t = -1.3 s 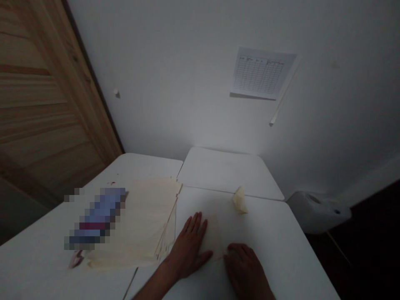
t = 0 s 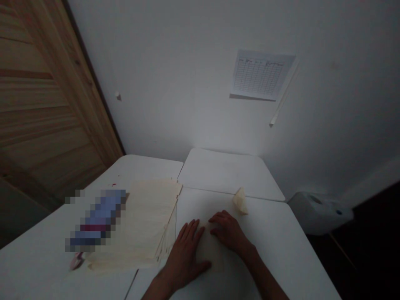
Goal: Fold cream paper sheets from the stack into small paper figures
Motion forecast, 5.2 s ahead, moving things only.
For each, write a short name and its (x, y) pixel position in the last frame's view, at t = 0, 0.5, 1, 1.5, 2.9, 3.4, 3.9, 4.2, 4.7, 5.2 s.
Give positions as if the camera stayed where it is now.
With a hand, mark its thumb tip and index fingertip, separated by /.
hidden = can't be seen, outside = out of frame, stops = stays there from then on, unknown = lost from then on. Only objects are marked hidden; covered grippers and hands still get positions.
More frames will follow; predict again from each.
small cream paper sheet: (210, 248) (210, 247) (208, 241) (210, 235) (210, 230) (210, 233) (211, 232) (210, 237) (210, 231) (209, 238)
left hand: (205, 265)/(205, 229) (205, 264)/(205, 228) (198, 244)/(197, 224) (198, 230)/(196, 233) (194, 226)/(198, 224) (194, 228)/(199, 226) (193, 228)/(198, 226) (193, 229)/(199, 227) (192, 232)/(198, 229) (183, 250)/(201, 241)
right hand: (215, 230)/(209, 223) (215, 226)/(209, 223) (220, 220)/(217, 221) (227, 221)/(225, 223) (226, 230)/(224, 235) (228, 232)/(229, 241) (228, 232)/(228, 238) (228, 233)/(221, 234) (227, 226)/(224, 231) (232, 225)/(230, 229)

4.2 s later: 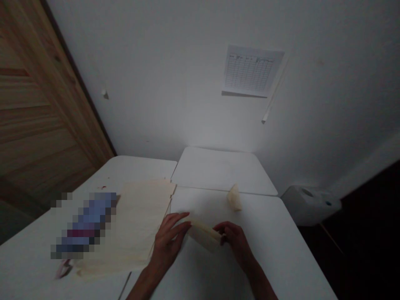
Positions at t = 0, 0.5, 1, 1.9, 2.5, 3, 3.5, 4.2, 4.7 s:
left hand: (186, 228)/(192, 225) (185, 231)/(191, 228) (178, 249)/(196, 239) (179, 275)/(203, 256) (178, 262)/(196, 254) (182, 265)/(191, 266) (185, 263)/(193, 265) (186, 265)/(199, 259) (198, 241)/(200, 242)
right hand: (222, 229)/(215, 231) (221, 223)/(219, 228) (226, 221)/(224, 226) (215, 240)/(208, 237) (216, 240)/(203, 226) (218, 254)/(210, 230) (217, 258)/(210, 231) (217, 258)/(210, 229) (215, 258)/(207, 232)

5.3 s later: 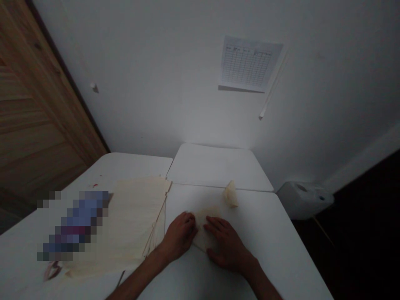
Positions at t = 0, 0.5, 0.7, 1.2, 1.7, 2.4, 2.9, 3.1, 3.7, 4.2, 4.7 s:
left hand: (196, 228)/(196, 231) (195, 230)/(201, 231) (199, 239)/(202, 231) (199, 242)/(202, 227) (199, 238)/(201, 224) (195, 226)/(195, 228) (197, 226)/(198, 228) (197, 226)/(198, 229) (196, 228)/(199, 226) (194, 231)/(200, 228) (194, 231)/(200, 229)
right hand: (212, 254)/(205, 227) (211, 252)/(206, 228) (212, 251)/(206, 229) (212, 249)/(207, 230) (212, 251)/(207, 254) (211, 252)/(206, 245) (211, 253)/(206, 245) (210, 252)/(204, 250) (209, 258)/(202, 254) (209, 259)/(202, 251) (209, 261)/(204, 256)

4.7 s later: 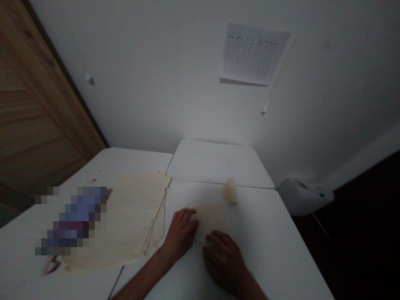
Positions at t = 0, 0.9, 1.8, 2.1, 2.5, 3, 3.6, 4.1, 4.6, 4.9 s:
left hand: (193, 227)/(199, 225) (198, 228)/(202, 229) (200, 233)/(205, 224) (200, 233)/(205, 224) (199, 233)/(204, 224) (199, 229)/(204, 224) (198, 230)/(203, 215) (196, 228)/(202, 215) stops
right hand: (209, 256)/(203, 251) (208, 251)/(201, 245) (209, 252)/(203, 247) (209, 252)/(203, 248) (209, 253)/(202, 246) (208, 253)/(200, 242) (207, 255)/(200, 243) (209, 241)/(204, 243) (204, 237)/(201, 216) (203, 239)/(200, 216)

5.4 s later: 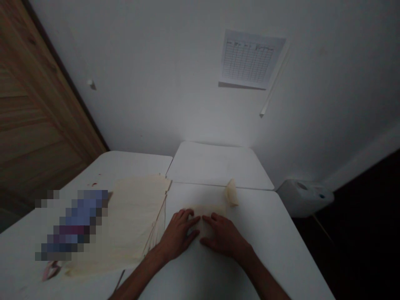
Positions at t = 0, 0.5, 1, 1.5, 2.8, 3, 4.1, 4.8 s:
left hand: (196, 231)/(202, 218) (194, 228)/(197, 218) (185, 218)/(185, 212) (180, 211)/(181, 212) (181, 236)/(189, 225) (180, 231)/(185, 219) (195, 226)/(196, 210) (194, 229)/(205, 216)
right hand: (203, 243)/(202, 219) (203, 244)/(202, 218) (203, 245)/(202, 219) (203, 244)/(202, 218) (202, 244)/(202, 218) (202, 244)/(203, 218) (205, 241)/(209, 216) (217, 232)/(222, 212)

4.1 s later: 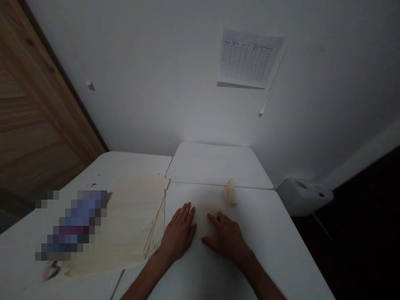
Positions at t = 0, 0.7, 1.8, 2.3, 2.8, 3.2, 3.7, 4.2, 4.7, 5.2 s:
left hand: (194, 225)/(195, 209) (194, 228)/(204, 215) (211, 245)/(211, 243) (202, 243)/(208, 241) (198, 241)/(203, 238) (198, 242)/(201, 245) (195, 248)/(204, 248) (190, 257)/(202, 252) stops
right hand: (205, 240)/(208, 215) (216, 231)/(221, 211) (232, 233)/(228, 225) (229, 243)/(220, 241) (218, 236)/(215, 237) (215, 229)/(214, 226) (211, 225)/(208, 215) stops

